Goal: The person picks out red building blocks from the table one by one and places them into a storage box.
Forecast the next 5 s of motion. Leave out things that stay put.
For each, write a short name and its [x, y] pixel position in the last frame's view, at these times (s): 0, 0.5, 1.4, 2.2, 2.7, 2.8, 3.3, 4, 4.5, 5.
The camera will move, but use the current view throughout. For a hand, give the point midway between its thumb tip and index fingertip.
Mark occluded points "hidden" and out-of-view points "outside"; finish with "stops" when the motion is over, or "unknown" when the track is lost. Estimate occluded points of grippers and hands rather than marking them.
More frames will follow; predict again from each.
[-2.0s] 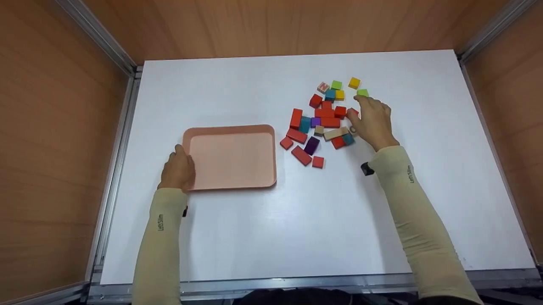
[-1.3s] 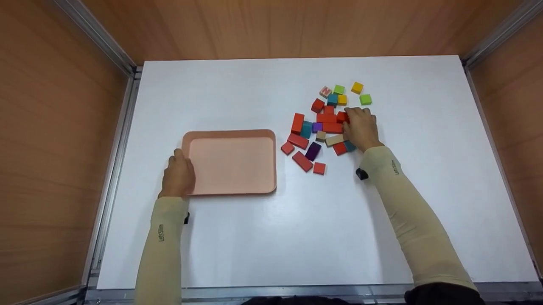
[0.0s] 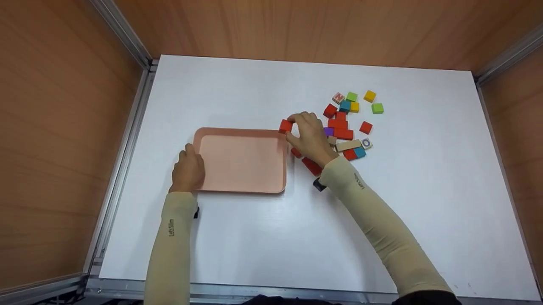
red cube block: [286, 126] [274, 144] [272, 150] stops
long red block: hidden [309, 126] [309, 126] [309, 126] [308, 127] [308, 126] [301, 127] [274, 157] [270, 171] [269, 173]
right hand: [283, 126] [271, 144] [273, 142] [305, 126] [304, 127] [304, 127] [296, 127] [271, 161] [269, 177] [269, 175]

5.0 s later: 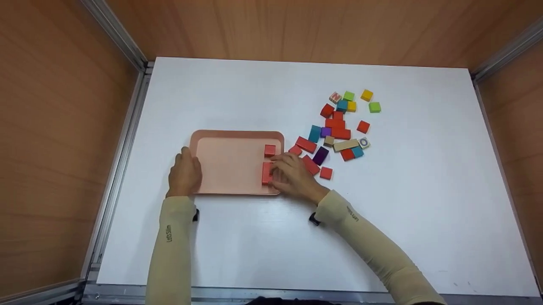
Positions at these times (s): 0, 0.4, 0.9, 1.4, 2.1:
red cube block: [363, 127] [363, 127] [363, 127] [363, 126] [338, 118]
right hand: [266, 176] [291, 149] [352, 125] [360, 126] [334, 121]

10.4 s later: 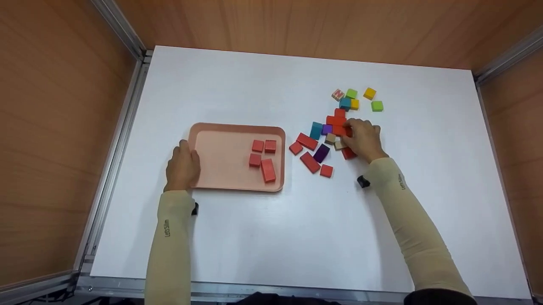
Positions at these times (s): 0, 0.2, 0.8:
right hand: [338, 131] [337, 130] [328, 126]

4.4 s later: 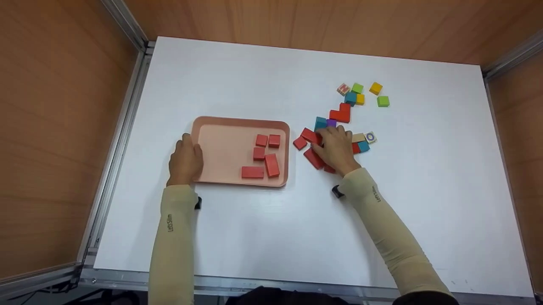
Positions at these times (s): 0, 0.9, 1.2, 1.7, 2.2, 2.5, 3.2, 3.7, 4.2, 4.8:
long red block: [311, 136] [293, 134] [264, 141] [241, 151] [238, 157] stops
long red block: [314, 158] [314, 158] [314, 158] [314, 158] [314, 158] [314, 158] [314, 158] [314, 158] [311, 158] [303, 140]
right hand: [310, 139] [291, 136] [264, 143] [242, 152] [239, 158] [240, 155] [281, 136] [306, 146] [308, 157] [298, 139]

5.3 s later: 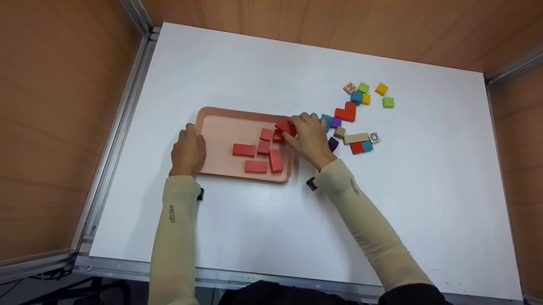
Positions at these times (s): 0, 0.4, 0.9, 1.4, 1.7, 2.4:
long red block: [285, 127] [261, 121] [245, 128] [244, 133] stops
right hand: [281, 127] [257, 123] [241, 127] [242, 133] [247, 124] [316, 105]

